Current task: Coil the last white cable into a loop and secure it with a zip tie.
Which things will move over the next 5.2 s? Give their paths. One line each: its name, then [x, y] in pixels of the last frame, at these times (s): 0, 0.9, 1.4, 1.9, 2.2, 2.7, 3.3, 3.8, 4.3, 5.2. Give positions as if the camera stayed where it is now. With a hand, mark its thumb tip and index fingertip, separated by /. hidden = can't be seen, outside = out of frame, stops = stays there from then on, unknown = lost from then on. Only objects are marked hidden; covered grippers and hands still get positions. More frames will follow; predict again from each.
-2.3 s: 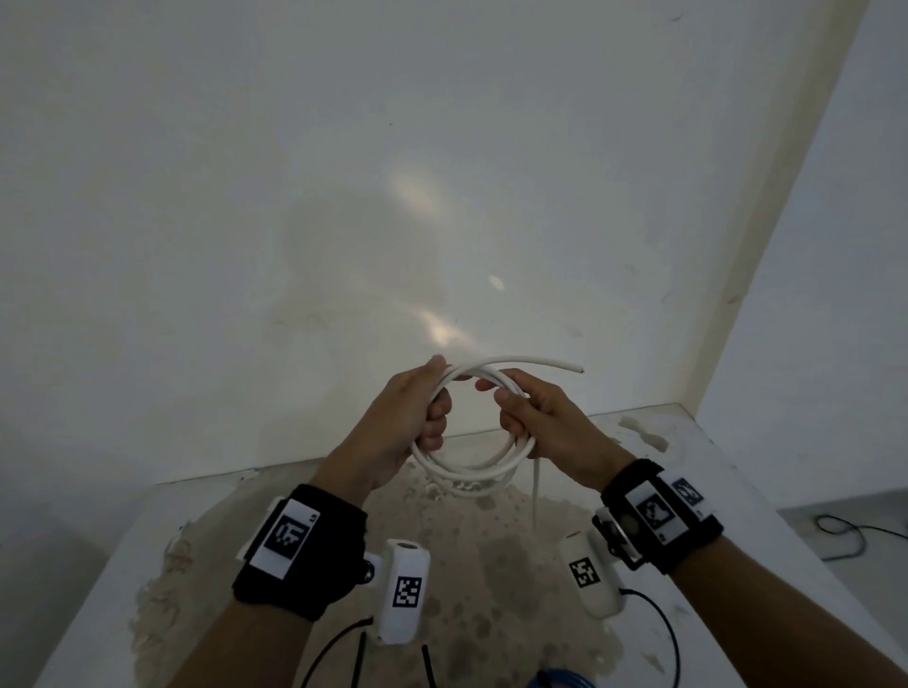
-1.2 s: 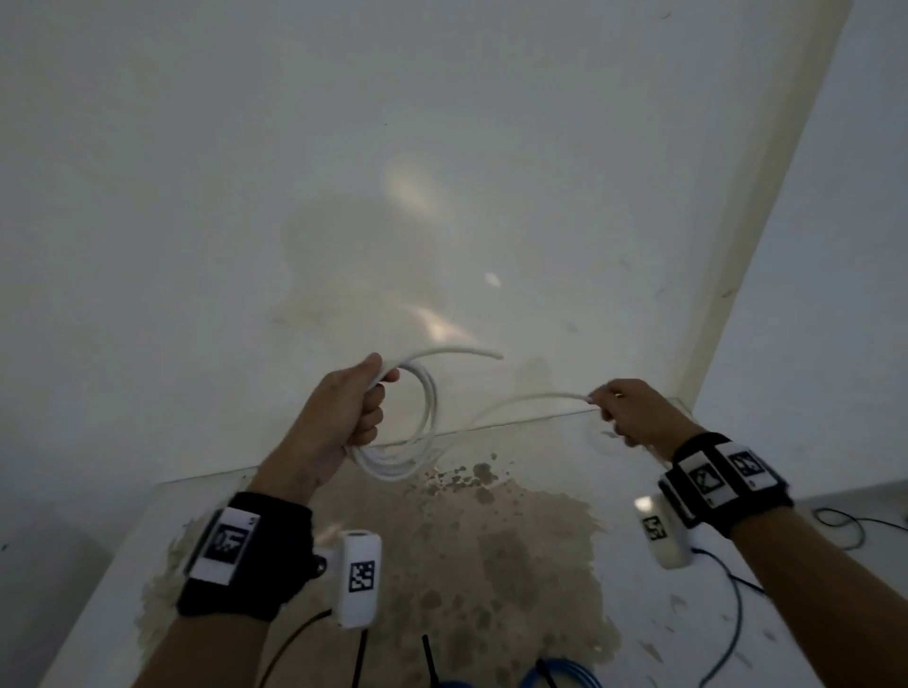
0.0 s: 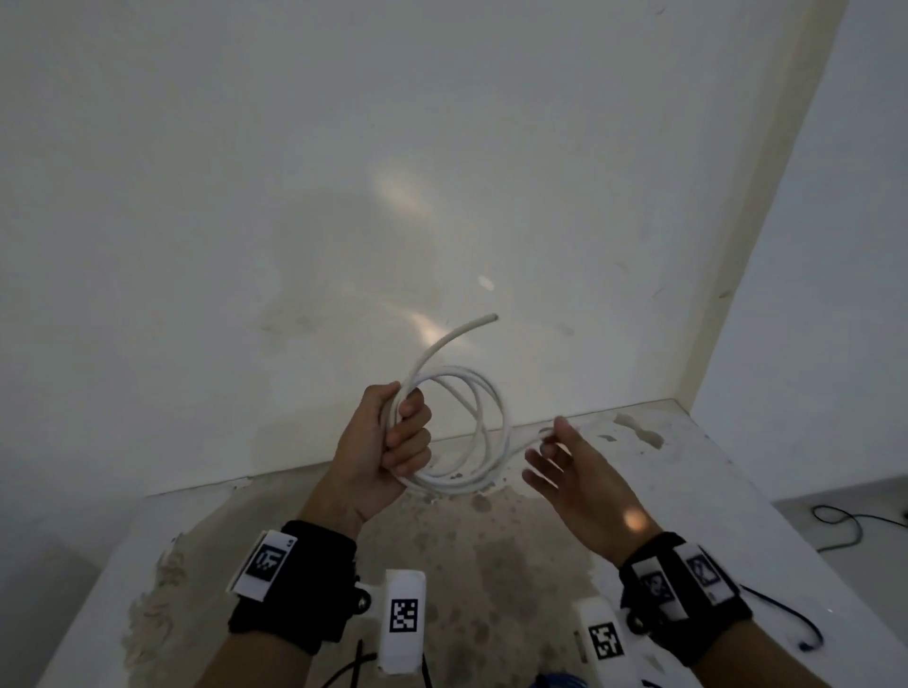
white cable: [453, 428] [494, 511] [510, 550] [546, 568] [591, 571] [610, 576] [598, 541] [599, 543] [612, 551] [587, 547]
black zip tie: [792, 613] [792, 613] [792, 613] [792, 613] [792, 613] [792, 613] [792, 613] [792, 613] [792, 613] [710, 541]
left hand: [403, 386]/[405, 413] [451, 438]/[474, 478] [490, 481]/[502, 485] [515, 488]/[528, 520] [555, 491]/[565, 522] [601, 490]/[596, 514] [578, 467]/[601, 476] [589, 468]/[599, 456] [614, 497]/[600, 500] [581, 501]/[575, 492]
right hand: [552, 427]/[540, 446] [515, 455]/[499, 475] [521, 483]/[506, 478] [540, 505]/[534, 472] [570, 512]/[555, 480] [593, 521]/[594, 436] [603, 495]/[601, 471] [612, 489]/[604, 485] [652, 531]/[638, 508] [753, 542]/[733, 544]

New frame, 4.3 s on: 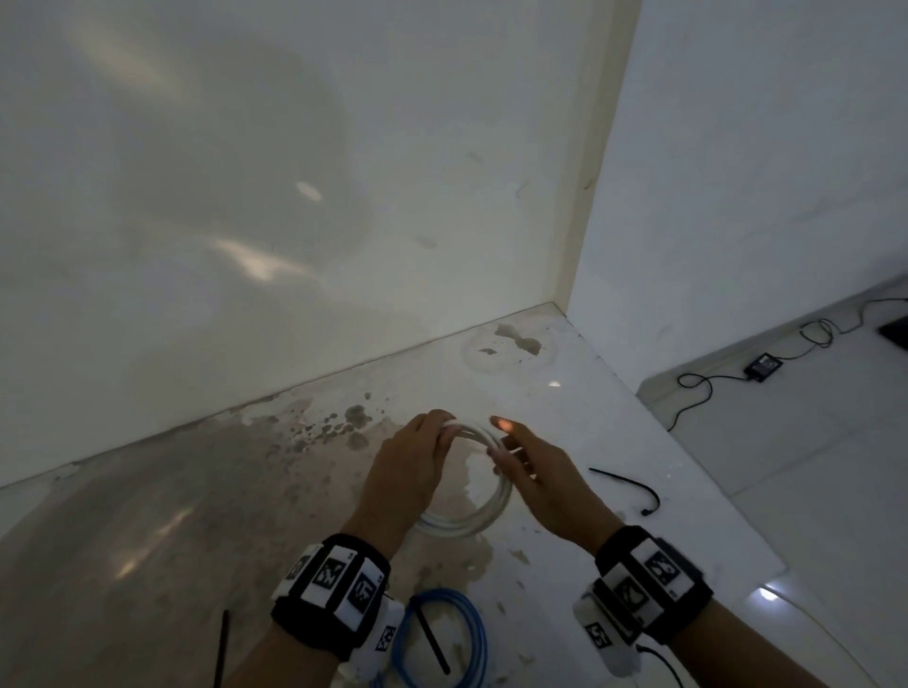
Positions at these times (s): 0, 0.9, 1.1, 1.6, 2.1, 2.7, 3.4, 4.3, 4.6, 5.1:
white cable: [460, 479] [429, 483] [432, 462] [440, 462] [431, 477] [451, 482] [449, 480] [419, 500] [409, 507] [383, 522]
black zip tie: [634, 484] [542, 457] [491, 496] [431, 389] [423, 386] [444, 417] [436, 419] [393, 435] [376, 443] [359, 458]
left hand: [455, 427]/[451, 427] [418, 439]/[420, 426] [413, 413]/[417, 404] [413, 411]/[426, 395] [419, 430]/[406, 380] [425, 422]/[438, 404] [417, 408]/[431, 404] [369, 414]/[398, 413] [356, 421]/[383, 413] [329, 426]/[361, 423]
right hand: [498, 452]/[487, 430] [582, 452]/[566, 455] [534, 461]/[514, 469] [454, 441]/[438, 436] [448, 456]/[429, 452] [466, 425]/[449, 418] [455, 436]/[444, 417] [409, 452]/[395, 427] [384, 467]/[372, 440] [372, 460]/[351, 432]

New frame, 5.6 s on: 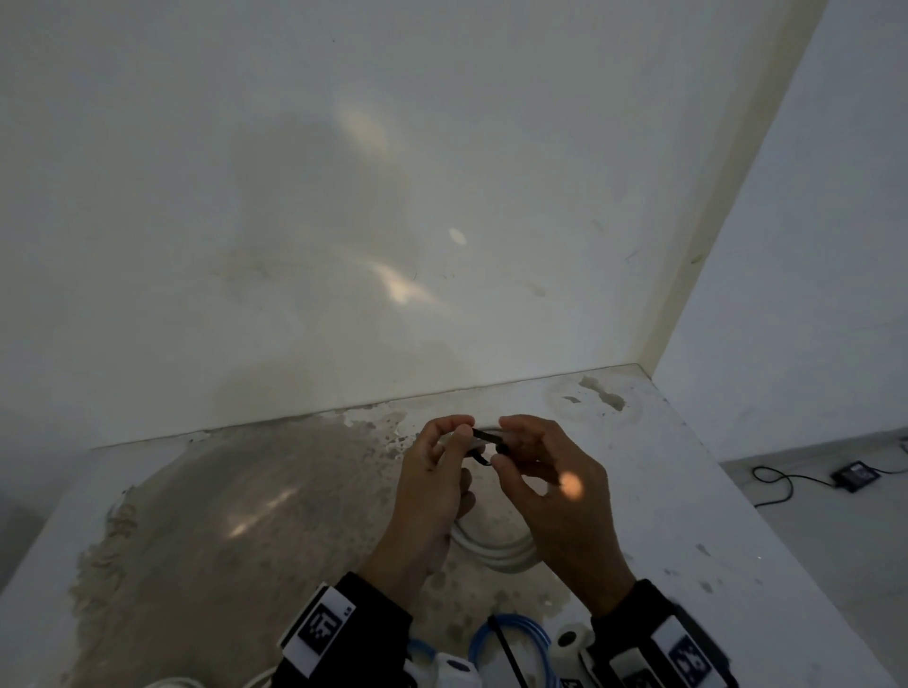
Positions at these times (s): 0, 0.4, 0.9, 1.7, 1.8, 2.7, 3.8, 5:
white cable: [501, 502] [484, 495] [473, 492] [463, 518] [464, 515] [460, 530] [466, 548] [470, 551]
black zip tie: [484, 444] [467, 443] [458, 444] [446, 458] [449, 458] [452, 462] [469, 473] [476, 457]
left hand: [463, 427]/[476, 428] [448, 427]/[462, 424] [438, 424]/[453, 422] [433, 431]/[453, 430] [431, 432]/[453, 432] [434, 437]/[458, 440] [452, 456]/[479, 461] [453, 459]/[459, 478]
right hand: [495, 464]/[501, 431] [481, 464]/[485, 441] [474, 466]/[473, 449] [453, 477]/[453, 449] [454, 475]/[459, 450] [470, 458]/[472, 456] [478, 450]/[477, 451] [483, 442]/[473, 441]

